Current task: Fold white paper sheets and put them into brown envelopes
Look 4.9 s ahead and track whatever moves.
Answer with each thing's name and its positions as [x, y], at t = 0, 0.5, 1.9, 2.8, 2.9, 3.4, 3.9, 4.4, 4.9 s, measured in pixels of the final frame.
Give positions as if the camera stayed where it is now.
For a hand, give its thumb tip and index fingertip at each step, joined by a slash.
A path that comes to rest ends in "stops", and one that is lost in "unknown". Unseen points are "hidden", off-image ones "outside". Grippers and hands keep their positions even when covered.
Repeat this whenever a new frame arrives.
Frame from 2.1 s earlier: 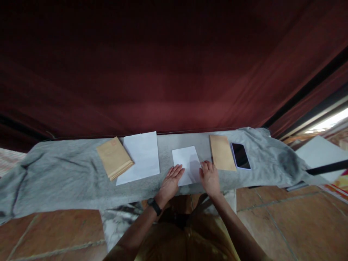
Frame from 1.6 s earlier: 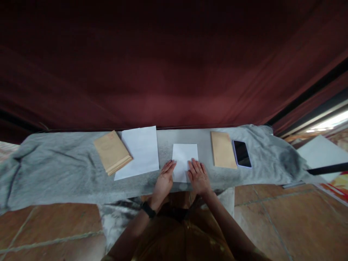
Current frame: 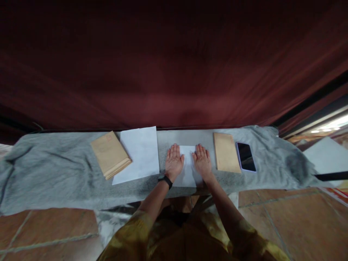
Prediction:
left hand: [182, 156]/[178, 147] [182, 162]/[179, 151] [179, 156]/[178, 153] [171, 171]/[182, 169] [169, 177]/[181, 174] [195, 167]/[195, 157] [184, 165]/[183, 153] [185, 167]/[183, 156] [182, 178]/[186, 166]
right hand: [194, 155]/[198, 146] [190, 173]/[193, 161] [194, 169]/[195, 159] [205, 175]/[197, 166] [207, 183]/[196, 171] [208, 178]/[199, 169] [191, 164]/[190, 155] [189, 158]/[190, 149] [180, 171]/[181, 159]

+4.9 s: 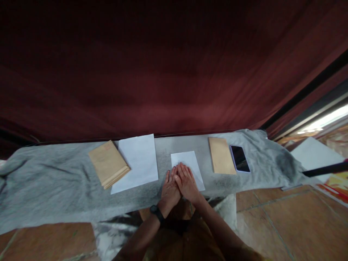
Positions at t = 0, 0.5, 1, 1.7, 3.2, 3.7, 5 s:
left hand: [181, 183]/[183, 170] [181, 188]/[178, 173] [188, 195]/[187, 181] [179, 190]/[186, 182] [180, 166]/[178, 156] [180, 166]/[178, 156] [187, 192]/[186, 178]

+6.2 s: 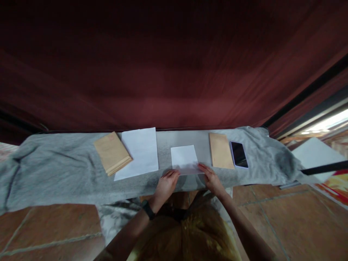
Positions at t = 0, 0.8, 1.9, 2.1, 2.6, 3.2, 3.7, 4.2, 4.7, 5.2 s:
folded white paper sheet: [185, 160] [187, 159] [188, 167] [187, 161] [187, 161] [187, 161] [186, 159] [186, 162] stops
left hand: [178, 177]/[181, 175] [174, 166]/[176, 165] [171, 178]/[180, 172] [171, 174]/[179, 165] [172, 173]/[179, 165] [192, 162]/[189, 152] [184, 166]/[183, 155] [183, 171]/[179, 159] [176, 181]/[184, 173] [178, 179]/[184, 173]
right hand: [205, 175]/[197, 167] [200, 166]/[198, 167] [205, 183]/[194, 172] [204, 177]/[195, 165] [192, 177]/[190, 166] [189, 178]/[188, 168] [189, 165]/[188, 157] [192, 155]/[196, 147] [197, 175]/[195, 165] [205, 177]/[197, 170]

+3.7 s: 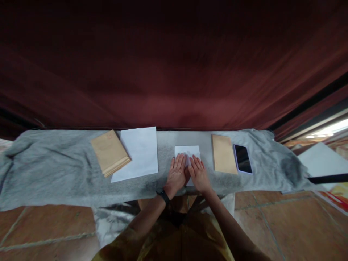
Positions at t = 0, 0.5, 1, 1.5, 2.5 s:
left hand: [185, 169]/[185, 157] [183, 174]/[180, 162] [176, 185]/[184, 177] [178, 183]/[185, 177] [176, 160]/[176, 165]
right hand: [190, 169]/[189, 159] [194, 158]/[197, 150] [198, 179]/[196, 168] [207, 182]/[198, 174] [201, 160]/[198, 161]

